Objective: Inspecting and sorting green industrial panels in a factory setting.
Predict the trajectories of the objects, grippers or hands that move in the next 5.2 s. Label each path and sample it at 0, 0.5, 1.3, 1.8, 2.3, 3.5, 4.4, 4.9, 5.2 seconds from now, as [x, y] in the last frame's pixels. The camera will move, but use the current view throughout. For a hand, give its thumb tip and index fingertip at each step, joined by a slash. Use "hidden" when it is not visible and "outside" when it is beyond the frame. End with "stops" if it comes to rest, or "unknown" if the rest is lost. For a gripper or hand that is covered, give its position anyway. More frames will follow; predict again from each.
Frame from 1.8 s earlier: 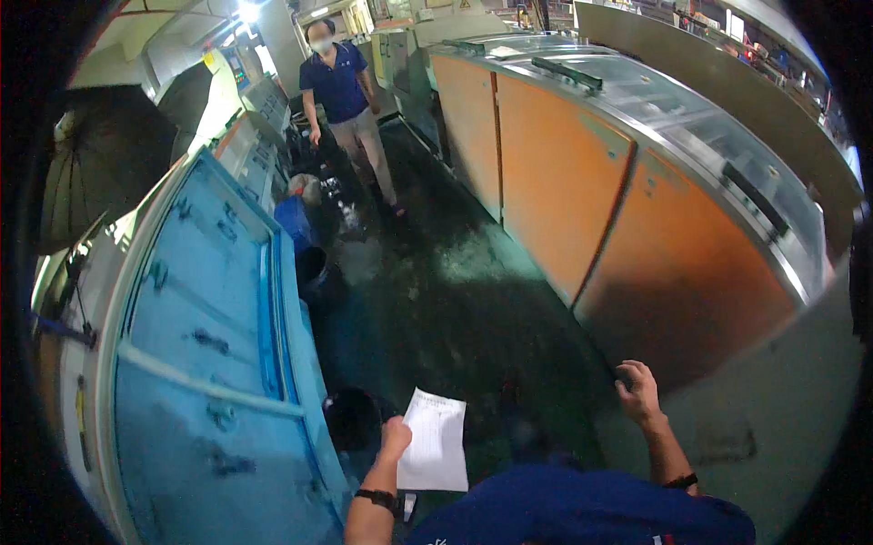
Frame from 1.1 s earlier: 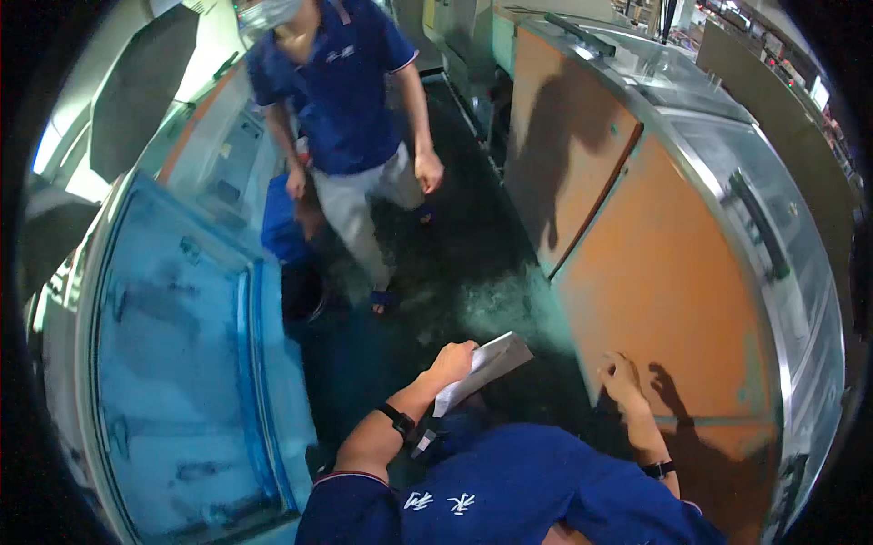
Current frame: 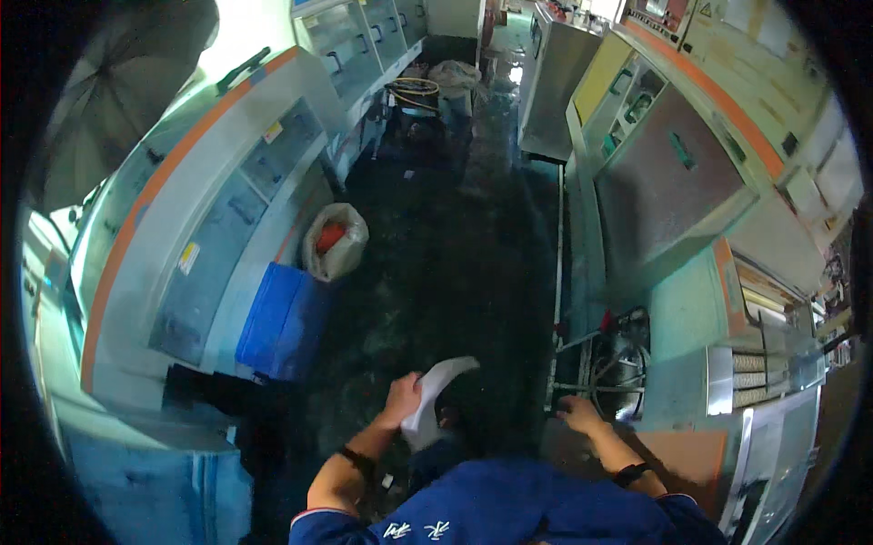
white printed paper form: [435, 398] [464, 186] [490, 82] [499, 72] [510, 50] [506, 26] [513, 15] [516, 10] [522, 9]
left hand: [419, 384]/[420, 374] [444, 177]/[446, 177] [482, 73]/[483, 76] [495, 64]/[494, 65] [510, 44]/[509, 46] [505, 23]/[506, 24] [509, 13]/[510, 14] [513, 8]/[513, 9] [517, 8]/[518, 8]
right hand: [560, 412]/[563, 397] [549, 261]/[550, 258] [543, 151]/[546, 157] [538, 110]/[539, 114] [543, 87]/[544, 90] [531, 54]/[531, 55] [534, 37]/[535, 38] [534, 24]/[535, 26] [533, 20]/[534, 22]

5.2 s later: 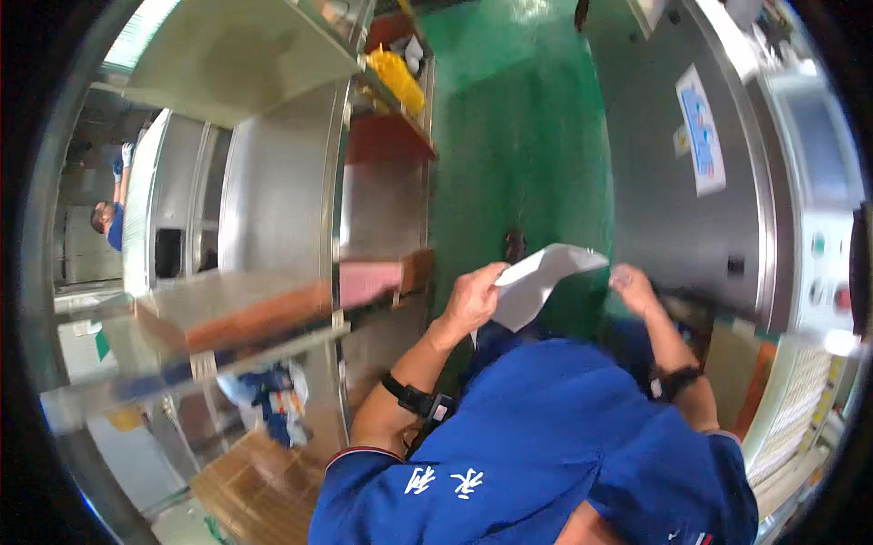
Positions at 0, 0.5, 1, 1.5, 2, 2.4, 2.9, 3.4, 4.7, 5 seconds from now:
white printed paper form: [536, 281] [531, 84] outside outside outside outside outside outside outside outside
left hand: [496, 286]/[507, 268] [500, 99]/[504, 86] outside outside outside outside outside outside outside outside
right hand: [612, 284]/[613, 273] [608, 132]/[606, 128] [566, 15]/[562, 16] outside outside outside outside outside outside outside

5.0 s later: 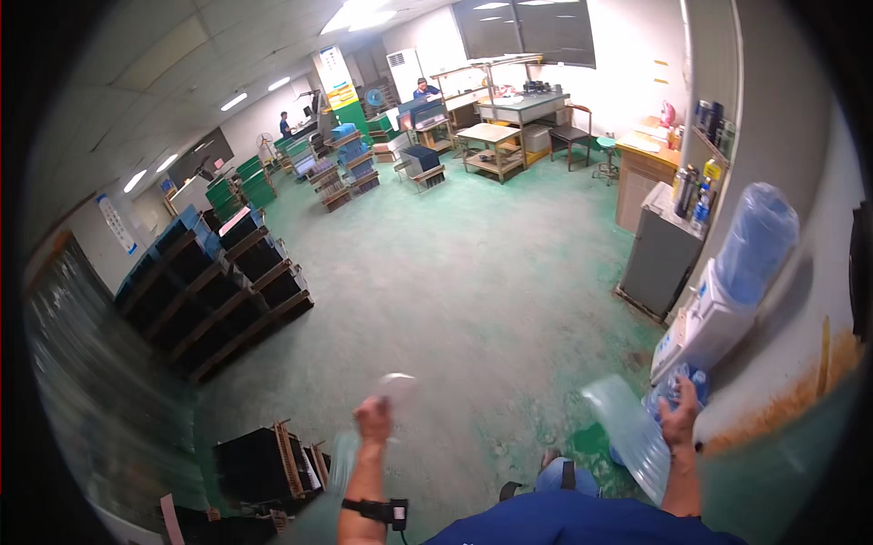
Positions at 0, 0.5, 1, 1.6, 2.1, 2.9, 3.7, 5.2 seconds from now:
white printed paper form: [396, 399] [509, 285] [521, 218] [511, 176] [534, 155] [574, 143] [602, 130] [628, 134]
left hand: [388, 396]/[380, 411] [495, 280]/[494, 278] [495, 213]/[495, 212] [488, 183]/[488, 187] [513, 152]/[514, 157] [557, 140]/[558, 143] [586, 124]/[585, 126] [613, 128]/[614, 129]
right hand: [664, 403]/[678, 378] [528, 273]/[527, 245] [548, 199]/[545, 202] [536, 172]/[537, 178] [557, 156]/[558, 161] [590, 144]/[590, 149] [632, 158]/[634, 157] [641, 151]/[642, 151]

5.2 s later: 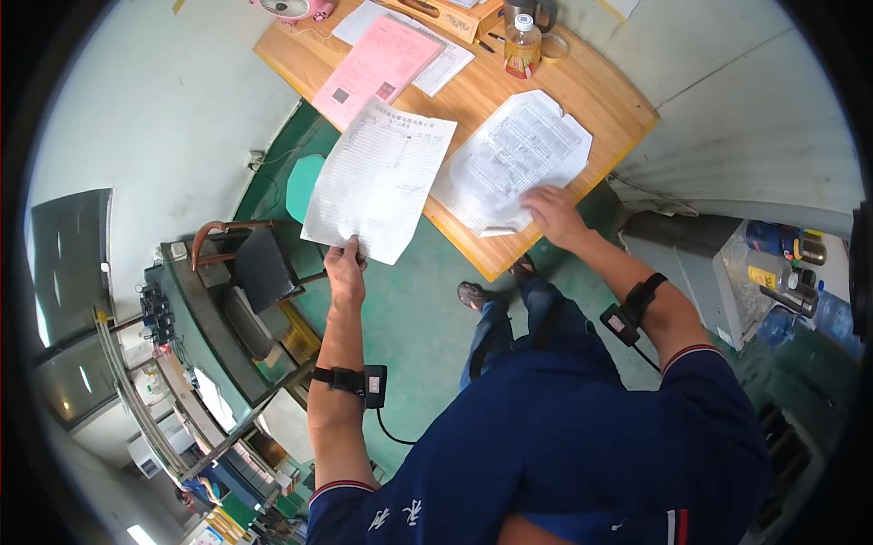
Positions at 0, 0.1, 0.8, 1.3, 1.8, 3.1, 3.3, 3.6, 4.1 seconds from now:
white printed paper form: [378, 178] [399, 165] [510, 162] [502, 158] [502, 158] hidden hidden hidden hidden
left hand: [354, 236]/[356, 233] [372, 222]/[374, 220] [459, 215]/[453, 218] [449, 224]/[446, 216] [401, 409]/[397, 403] [543, 481]/[560, 474] [542, 506]/[562, 496] [518, 520]/[533, 513] [490, 536]/[495, 533]
right hand: [537, 202]/[532, 194] [529, 221]/[524, 217] [559, 204]/[560, 195] [569, 176]/[579, 157] [559, 267]/[559, 260] [368, 398]/[368, 394] [380, 436]/[379, 429] [376, 489]/[377, 484] [389, 475]/[388, 470]

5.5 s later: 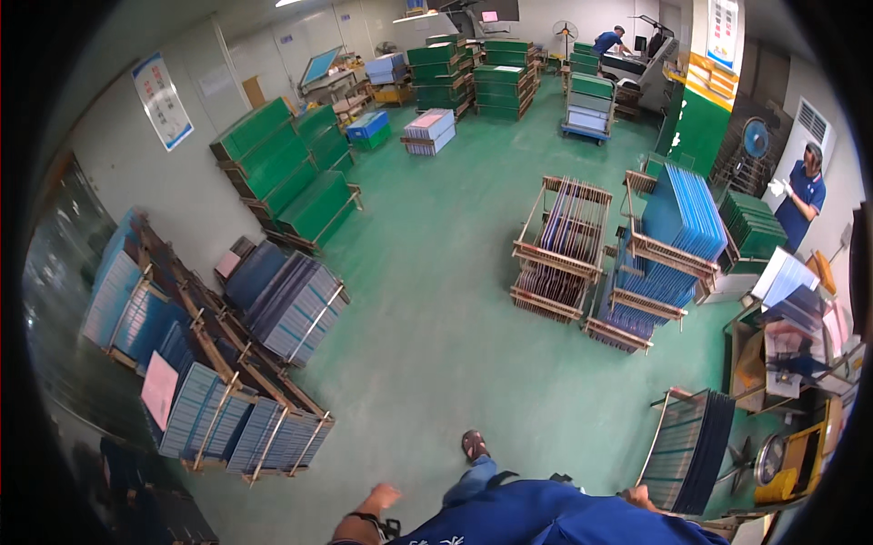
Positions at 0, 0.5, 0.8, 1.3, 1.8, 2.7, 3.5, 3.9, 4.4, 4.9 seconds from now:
left hand: [406, 492]/[397, 486] [390, 372]/[385, 367] [386, 338]/[385, 328] [393, 283]/[393, 278] [411, 198]/[409, 200] [456, 138]/[453, 138] [581, 131]/[583, 131] [627, 142]/[636, 143] [695, 148]/[706, 147] [665, 168]/[665, 170]
right hand: [622, 486]/[623, 488] [573, 376]/[576, 382] [546, 316]/[550, 321] [547, 269]/[550, 275] [533, 237]/[537, 244] [568, 159]/[570, 164] [608, 186]/[607, 192] [604, 209]/[600, 214] [681, 210]/[681, 217] [633, 221]/[630, 226]

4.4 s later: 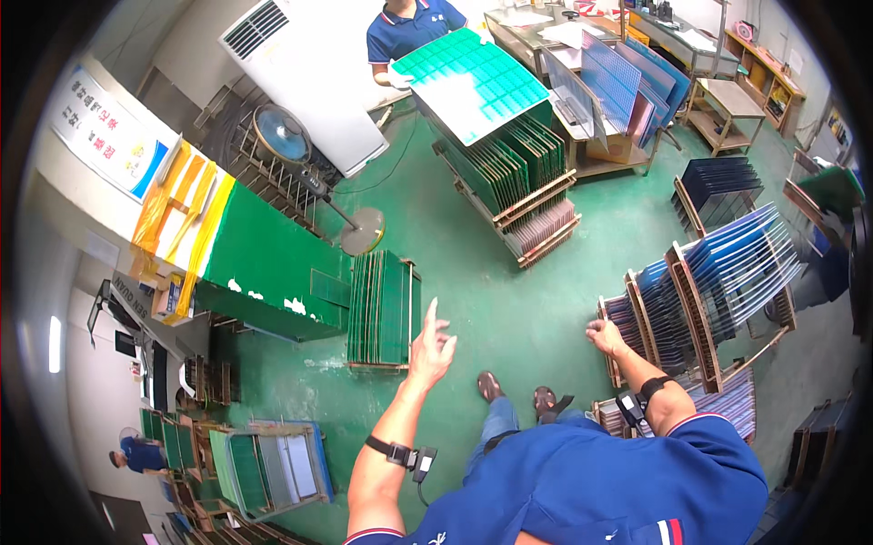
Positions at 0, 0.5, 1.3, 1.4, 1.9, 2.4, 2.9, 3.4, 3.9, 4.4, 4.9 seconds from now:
left hand: [452, 341]/[432, 306] [420, 385]/[414, 381] [390, 387]/[389, 386] [387, 394]/[387, 394] [371, 350]/[370, 353] [378, 343]/[377, 347] [370, 313]/[371, 314] [362, 308]/[361, 310] [368, 311]/[367, 314] [377, 319]/[376, 322] [393, 329]/[390, 334]
right hand: [588, 334]/[589, 330] [617, 402]/[622, 402] [546, 284]/[552, 282] [549, 290]/[556, 287] [485, 189]/[487, 190] [540, 149]/[546, 146] [470, 199]/[471, 187] [526, 159]/[535, 157] [457, 189]/[462, 193] [513, 164]/[524, 152] [498, 161]/[502, 168]

